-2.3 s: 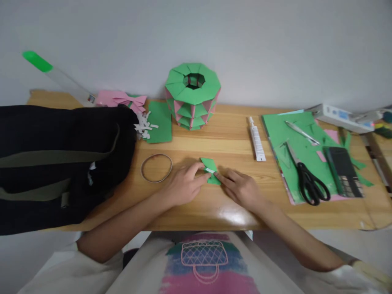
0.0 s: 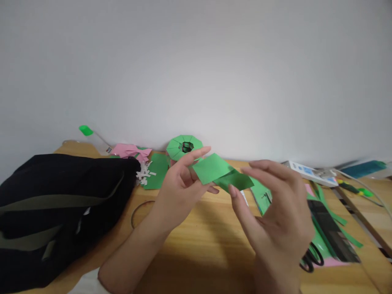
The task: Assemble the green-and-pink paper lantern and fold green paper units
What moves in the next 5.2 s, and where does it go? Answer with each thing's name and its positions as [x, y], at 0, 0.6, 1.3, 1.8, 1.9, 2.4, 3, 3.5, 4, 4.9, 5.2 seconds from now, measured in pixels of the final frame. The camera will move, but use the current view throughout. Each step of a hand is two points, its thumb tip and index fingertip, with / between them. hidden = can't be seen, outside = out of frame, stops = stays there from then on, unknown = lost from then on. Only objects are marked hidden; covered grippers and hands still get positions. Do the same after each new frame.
small folded green paper unit: [220, 173] [214, 181] [207, 185] [204, 185] [204, 185] [205, 186] [205, 190] stops
left hand: [219, 178]/[213, 149] [220, 183]/[218, 173] [213, 182]/[210, 157] [211, 183]/[212, 158] [210, 183]/[211, 158] [211, 185]/[212, 156] [213, 187]/[213, 154] [213, 187]/[207, 153] [215, 186]/[208, 150] stops
right hand: [236, 188]/[243, 169] [238, 197]/[228, 199] [227, 194]/[222, 184] [226, 196]/[222, 190] [226, 195]/[221, 194] [227, 195]/[221, 188] [228, 197]/[224, 190] [230, 197]/[223, 193] [231, 196]/[223, 193] [232, 203]/[222, 197] [232, 203]/[222, 198]

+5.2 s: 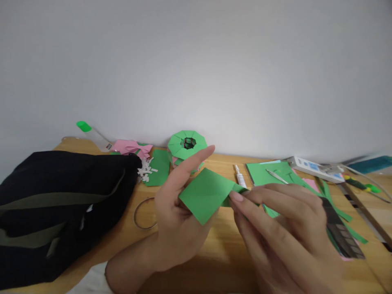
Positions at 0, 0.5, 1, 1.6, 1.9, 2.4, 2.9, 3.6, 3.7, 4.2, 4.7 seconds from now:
small folded green paper unit: [210, 195] [210, 196] [213, 200] [213, 188] [209, 192] [208, 193] [210, 184] [211, 182] [210, 183] [209, 179] [207, 179]
right hand: [240, 204]/[229, 200] [238, 204]/[232, 198] [238, 199]/[235, 196] [234, 201]/[233, 197] [236, 198]/[232, 193] [239, 199]/[231, 197] [238, 192]/[231, 195] [236, 186]/[229, 185] [235, 186]/[229, 184] [231, 187]/[228, 188] [231, 184]/[227, 182]

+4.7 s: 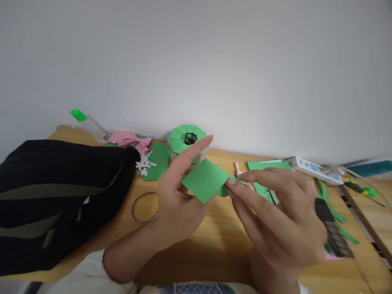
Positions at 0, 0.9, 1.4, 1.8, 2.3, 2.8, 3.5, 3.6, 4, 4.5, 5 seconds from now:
small folded green paper unit: [209, 180] [212, 168] [200, 192] [198, 186] [201, 190] stops
left hand: [215, 180]/[214, 139] [219, 171]/[216, 142] [203, 191]/[205, 182] [201, 186]/[199, 178] [205, 190]/[200, 184] [201, 191]/[200, 182] stops
right hand: [234, 187]/[230, 185] [231, 178]/[227, 177] [209, 192]/[206, 193] [207, 194]/[205, 194] [211, 192]/[207, 189] [208, 193]/[204, 192] stops

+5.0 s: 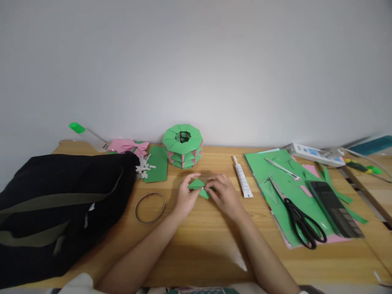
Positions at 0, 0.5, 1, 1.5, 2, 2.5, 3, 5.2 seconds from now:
green-and-pink paper lantern: [183, 145] [183, 145] [183, 145] [183, 145] [183, 145] [183, 145] [183, 145] [188, 158]
left hand: [202, 187]/[200, 175] [201, 187]/[200, 175] [201, 186]/[200, 175] [200, 186]/[200, 175] [200, 186]/[200, 176] [200, 178]/[199, 174] [199, 177]/[199, 172] [203, 178]/[203, 171]
right hand: [207, 187]/[205, 189] [207, 188]/[204, 188] [207, 187]/[205, 188] [206, 187]/[204, 189] [205, 187]/[203, 188] [205, 186]/[204, 188] [205, 187]/[203, 188] [201, 151]/[199, 158]

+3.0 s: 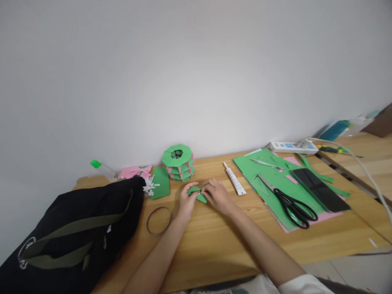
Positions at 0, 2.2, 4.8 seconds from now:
small folded green paper unit: [197, 194] [203, 194] [175, 214]
green-and-pink paper lantern: [178, 162] [183, 169] [202, 180]
left hand: [197, 185]/[197, 182] [200, 184]/[200, 180] [173, 218]/[179, 191]
right hand: [202, 192]/[201, 193] [192, 161]/[192, 167] [217, 167]/[214, 164]

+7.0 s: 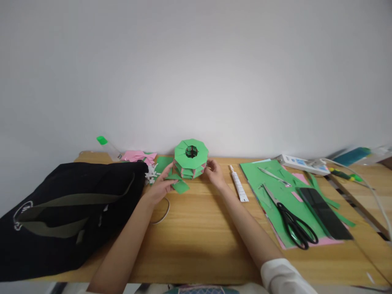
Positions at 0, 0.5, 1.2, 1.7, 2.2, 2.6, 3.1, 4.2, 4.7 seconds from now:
small folded green paper unit: [178, 184] [177, 184] [175, 182] [177, 184] [179, 187] [178, 186] [176, 183] [183, 192] [186, 194]
left hand: [179, 180]/[176, 160] [177, 181]/[176, 165] [174, 180]/[175, 166] [176, 181]/[177, 168] [178, 184]/[178, 169] [178, 183]/[177, 167] [176, 182]/[176, 171] [183, 188]/[181, 169] [186, 190]/[184, 172]
right hand: [203, 161]/[201, 158] [206, 161]/[204, 157] [176, 159]/[176, 147] [179, 152]/[180, 143] unknown

